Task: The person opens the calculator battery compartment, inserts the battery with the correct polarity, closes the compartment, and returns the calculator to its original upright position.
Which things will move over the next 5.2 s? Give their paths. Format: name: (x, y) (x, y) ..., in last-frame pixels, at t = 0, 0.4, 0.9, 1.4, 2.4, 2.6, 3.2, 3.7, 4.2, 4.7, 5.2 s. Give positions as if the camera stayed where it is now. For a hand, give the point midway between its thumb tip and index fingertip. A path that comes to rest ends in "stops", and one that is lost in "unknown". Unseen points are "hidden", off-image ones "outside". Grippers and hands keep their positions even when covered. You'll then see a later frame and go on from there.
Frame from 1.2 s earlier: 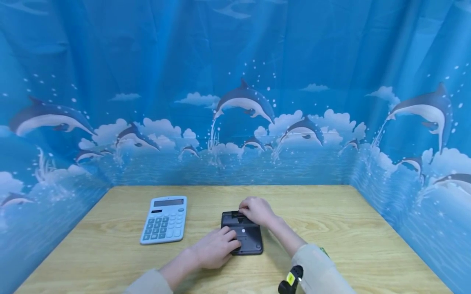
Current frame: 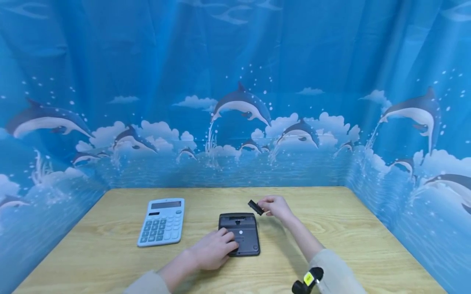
black battery cover: (256, 207) (270, 211) (280, 214) (288, 219) (285, 221) (285, 221) (287, 222) stops
right hand: (258, 204) (272, 208) (281, 211) (287, 217) (287, 226) (287, 226) (293, 227) (303, 229) (315, 249) (317, 254) (316, 250)

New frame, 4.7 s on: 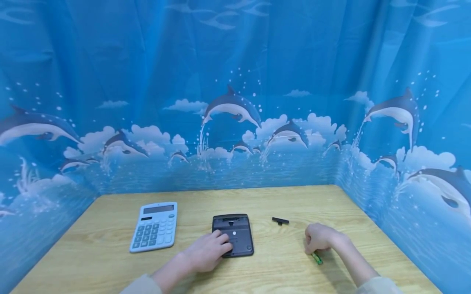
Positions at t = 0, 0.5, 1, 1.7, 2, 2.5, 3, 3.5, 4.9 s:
green battery: (316, 256) (314, 254) (302, 236) (272, 217) (264, 214) (250, 212) (242, 213) (235, 212) (231, 214)
right hand: (309, 251) (307, 247) (295, 229) (268, 212) (260, 211) (246, 207) (237, 209) (230, 209) (227, 214)

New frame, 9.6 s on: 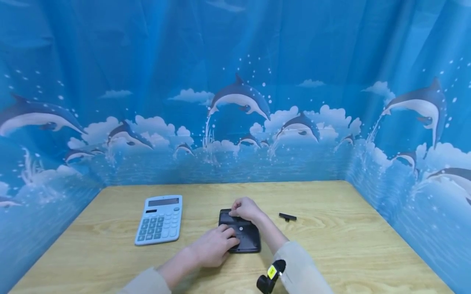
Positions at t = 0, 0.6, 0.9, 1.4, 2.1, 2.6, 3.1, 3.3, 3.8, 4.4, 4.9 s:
right hand: (230, 214) (231, 214) (231, 214) (230, 214) (232, 215) (232, 215) (232, 215) (233, 215) (240, 213) (269, 213) (285, 222)

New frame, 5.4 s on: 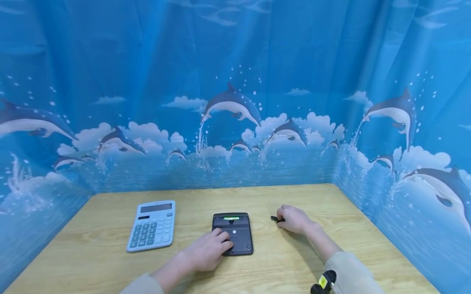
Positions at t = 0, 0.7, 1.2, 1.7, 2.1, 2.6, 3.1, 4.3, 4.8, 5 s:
black battery cover: (278, 219) (276, 219) (275, 217) (267, 210) (252, 209) (233, 212) (231, 215) (228, 217) stops
right hand: (278, 224) (277, 223) (277, 221) (267, 214) (253, 212) (235, 214) (232, 217) (230, 222) stops

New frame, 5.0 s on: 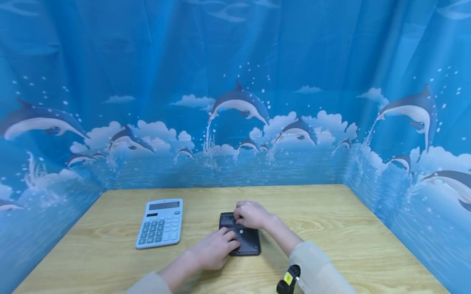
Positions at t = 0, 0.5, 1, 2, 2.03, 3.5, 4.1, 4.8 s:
left hand: (235, 251) (235, 250) (235, 250) (235, 250) (235, 250) (218, 223) (222, 221) (225, 220)
right hand: (236, 223) (236, 221) (235, 219) (236, 219) (236, 219) (243, 244) stops

